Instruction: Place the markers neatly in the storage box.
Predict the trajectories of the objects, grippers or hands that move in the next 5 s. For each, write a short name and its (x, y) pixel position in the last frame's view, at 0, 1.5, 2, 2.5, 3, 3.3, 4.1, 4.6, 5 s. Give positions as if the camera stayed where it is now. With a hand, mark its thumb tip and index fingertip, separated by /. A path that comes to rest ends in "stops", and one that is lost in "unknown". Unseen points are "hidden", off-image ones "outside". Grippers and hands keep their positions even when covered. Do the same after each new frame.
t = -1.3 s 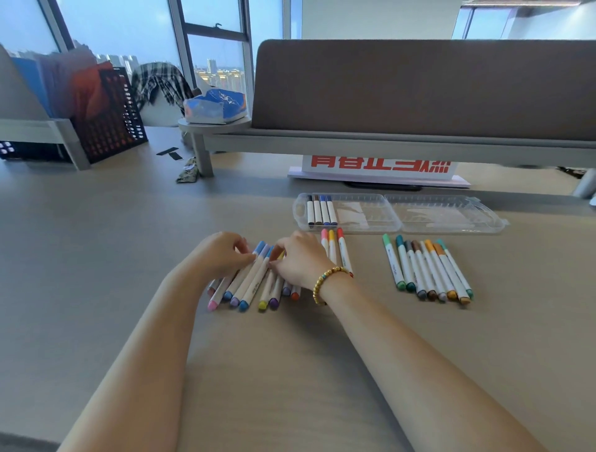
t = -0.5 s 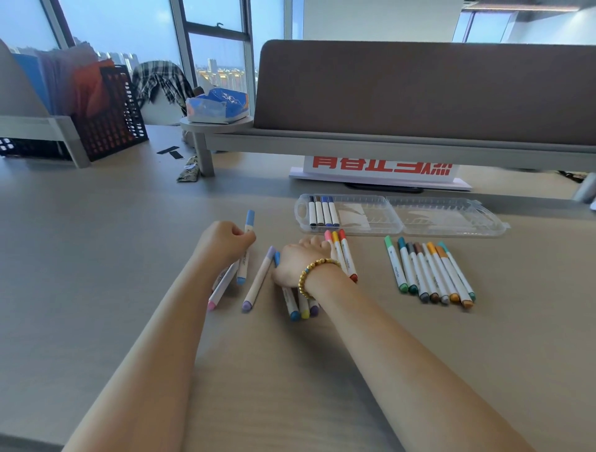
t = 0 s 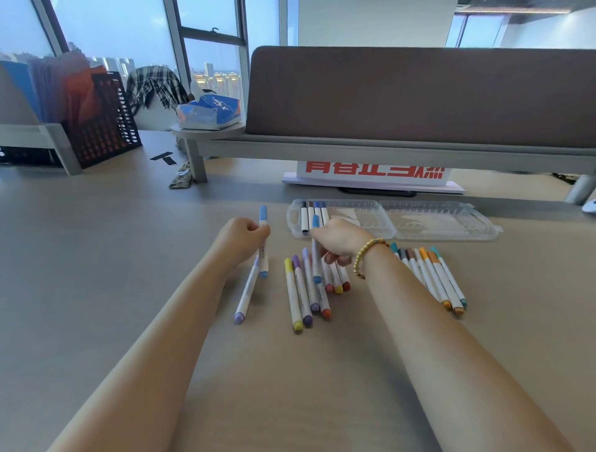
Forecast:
light blue marker: (264, 242) (334, 222) (333, 218) stops
blue marker: (316, 250) (361, 209) (345, 209) (340, 215) (338, 217) (344, 217) stops
left hand: (266, 225)/(261, 240) (338, 218)/(331, 207) (329, 218)/(332, 206) (321, 226)/(331, 209) (330, 219)/(331, 206) (330, 212)/(330, 211) (340, 248)/(345, 241) (399, 262)/(387, 251) (388, 263)/(382, 261)
right hand: (312, 230)/(314, 246) (356, 197)/(352, 206) (340, 202)/(344, 208) (334, 204)/(341, 212) (340, 220)/(343, 212) (347, 209)/(353, 210) (388, 250)/(378, 255) (424, 258)/(416, 262) (421, 259)/(416, 272)

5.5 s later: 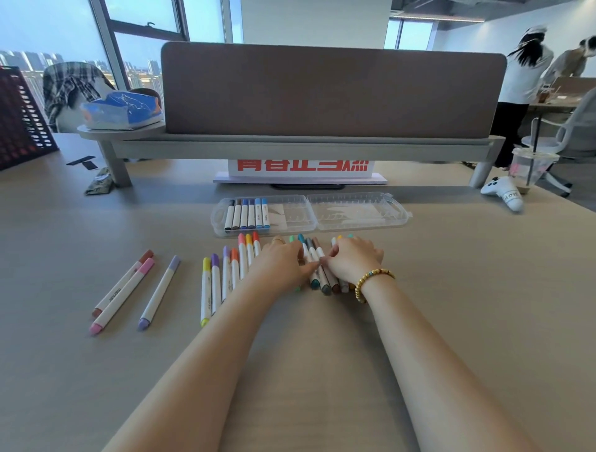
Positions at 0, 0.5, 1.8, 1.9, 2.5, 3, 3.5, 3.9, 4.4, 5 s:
light green marker: (294, 262) (290, 267) (262, 202) (261, 199) (274, 200) (273, 214) stops
dark teal marker: (308, 262) (303, 263) (309, 198) (304, 194) (302, 192) (298, 198) (302, 197) (281, 210) stops
left hand: (315, 258)/(300, 257) (291, 248)/(276, 254) (265, 206)/(263, 217) (266, 202)/(263, 213) (279, 205)/(271, 201) (270, 219)/(276, 204) (275, 219)/(276, 207) (271, 214)/(270, 201) (272, 215)/(271, 204) (274, 214)/(273, 207)
right hand: (324, 251)/(333, 254) (326, 245)/(326, 249) (307, 206)/(307, 212) (305, 200)/(304, 206) (307, 195)/(303, 207) (302, 200)/(298, 209) (306, 199)/(303, 206) (277, 205)/(285, 208) (280, 202)/(285, 201) (297, 203)/(290, 196)

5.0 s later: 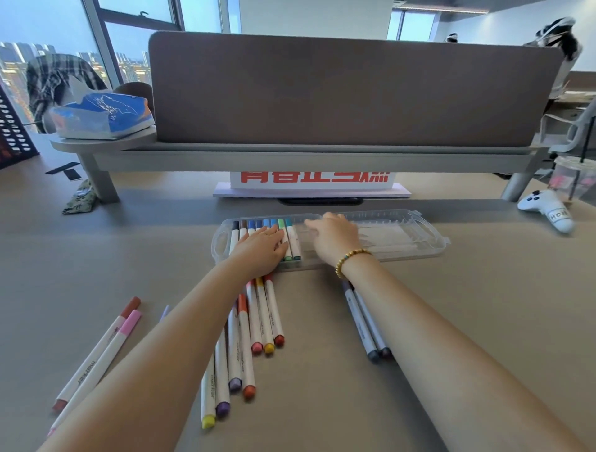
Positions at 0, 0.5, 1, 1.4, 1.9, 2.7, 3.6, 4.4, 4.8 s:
gray marker: (360, 322) (359, 321) (340, 318) (321, 295) (320, 294) (316, 259) (334, 311) (266, 231) (269, 229)
pale gray marker: (406, 356) (406, 356) (406, 356) (402, 337) (389, 311) (362, 260) (363, 302) stops
sea green marker: (390, 283) (390, 283) (390, 283) (390, 283) (390, 283) (390, 283) (407, 307) (313, 229) (299, 236)
left hand: (286, 241)/(284, 230) (351, 279)/(331, 284) (341, 295)/(327, 293) (325, 278)/(313, 281) (330, 271)/(322, 286) (321, 245)/(312, 261) (344, 290)/(323, 286) (268, 222)/(266, 237) (277, 217)/(272, 232)
right hand: (314, 228)/(305, 219) (371, 271)/(362, 276) (373, 287)/(379, 298) (367, 288)/(377, 300) (359, 276)/(379, 296) (347, 244)/(351, 258) (400, 287)/(407, 293) (309, 221)/(308, 229) (293, 230)/(297, 234)

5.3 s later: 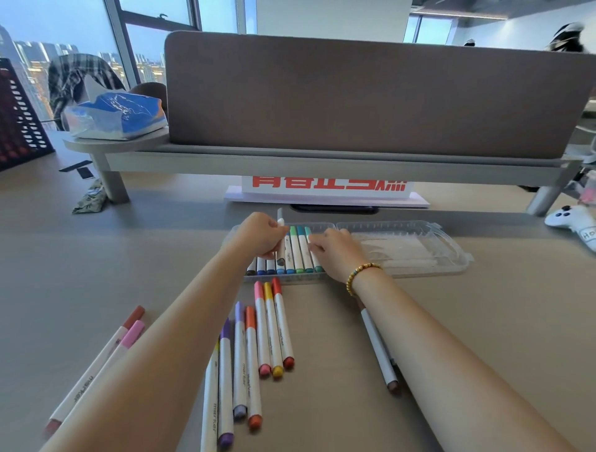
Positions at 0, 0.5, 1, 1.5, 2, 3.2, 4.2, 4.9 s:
gray marker: (280, 237) (320, 244) (331, 261) (331, 256) stops
pale gray marker: (380, 323) (380, 323) (380, 323) (380, 323) (380, 323) (380, 323) (381, 320) (381, 283)
brown marker: (377, 346) (377, 346) (377, 346) (377, 346) (377, 346) (377, 346) (360, 351) (334, 311)
left hand: (287, 224)/(282, 241) (323, 229)/(314, 211) (316, 249)/(312, 237) (325, 256)/(322, 233) (317, 252)/(317, 235) (314, 247)/(315, 233) (362, 317)/(335, 320) (346, 284)/(338, 304)
right hand: (307, 245)/(307, 245) (344, 220)/(333, 209) (367, 218)/(355, 209) (390, 239)/(373, 229) (371, 243)/(356, 240) (346, 241)/(337, 242) (373, 308)/(387, 313) (382, 291)/(388, 299)

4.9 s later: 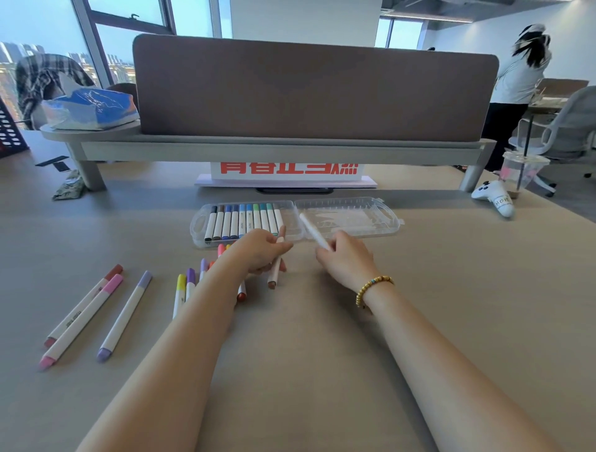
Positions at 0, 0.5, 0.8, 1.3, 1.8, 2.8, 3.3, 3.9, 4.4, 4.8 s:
pale gray marker: (318, 236) (316, 210) (318, 203) (318, 204) (315, 202) (290, 216) stops
brown marker: (277, 257) (274, 213) (277, 208) (289, 223) (283, 215) stops
left hand: (291, 240)/(285, 256) (283, 205)/(268, 189) (281, 205)/(272, 181) (289, 208)/(284, 213) (291, 224)/(289, 206) (286, 219)/(287, 205) (285, 219)/(287, 205) (285, 215)/(293, 202) (287, 210)/(294, 199) (305, 239)/(314, 227)
right hand: (320, 244)/(325, 251) (316, 210)/(312, 217) (320, 208)/(315, 217) (319, 209)/(313, 216) (320, 206)/(318, 215) (287, 209)/(294, 211) (289, 213)/(300, 215) (293, 212)/(313, 204) (330, 207)/(321, 208) (353, 239)/(342, 243)

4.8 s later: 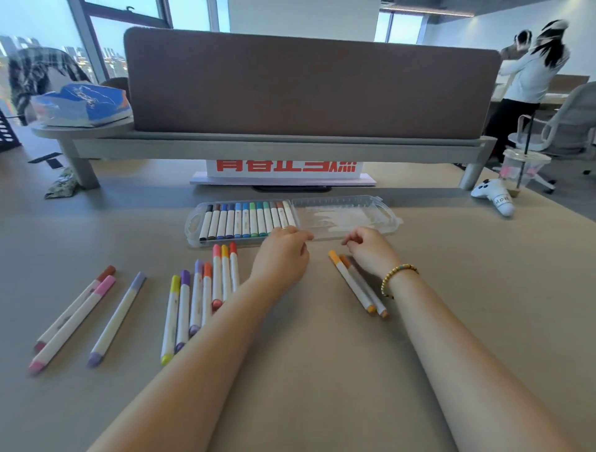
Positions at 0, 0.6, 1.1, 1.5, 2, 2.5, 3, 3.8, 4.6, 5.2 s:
bright orange marker: (352, 281) (343, 270) (326, 271) (302, 239) (291, 217) (303, 206) (301, 212) (305, 226) (302, 220) (303, 221)
tan orange marker: (364, 286) (346, 264) (334, 270) (321, 250) (336, 215) (328, 198) (335, 195) (334, 196) (319, 200) (308, 210)
red marker: (235, 267) (228, 256) (254, 268) (254, 270) (253, 272) stops
left hand: (302, 239)/(311, 227) (241, 271)/(229, 252) (253, 274)/(243, 266) (294, 226)/(296, 240) (290, 192)/(293, 210) (305, 196)/(303, 203) (306, 203)/(300, 213) (304, 206)/(301, 206) (302, 219)/(300, 203) (300, 217)/(303, 209)
right hand: (350, 239)/(339, 243) (329, 274)/(356, 263) (329, 268)/(338, 271) (300, 235)/(301, 248) (330, 208)/(324, 222) (328, 195)/(324, 203) (335, 193)/(331, 199) (335, 194)/(331, 201) (319, 201)/(320, 208) (306, 207)/(307, 220)

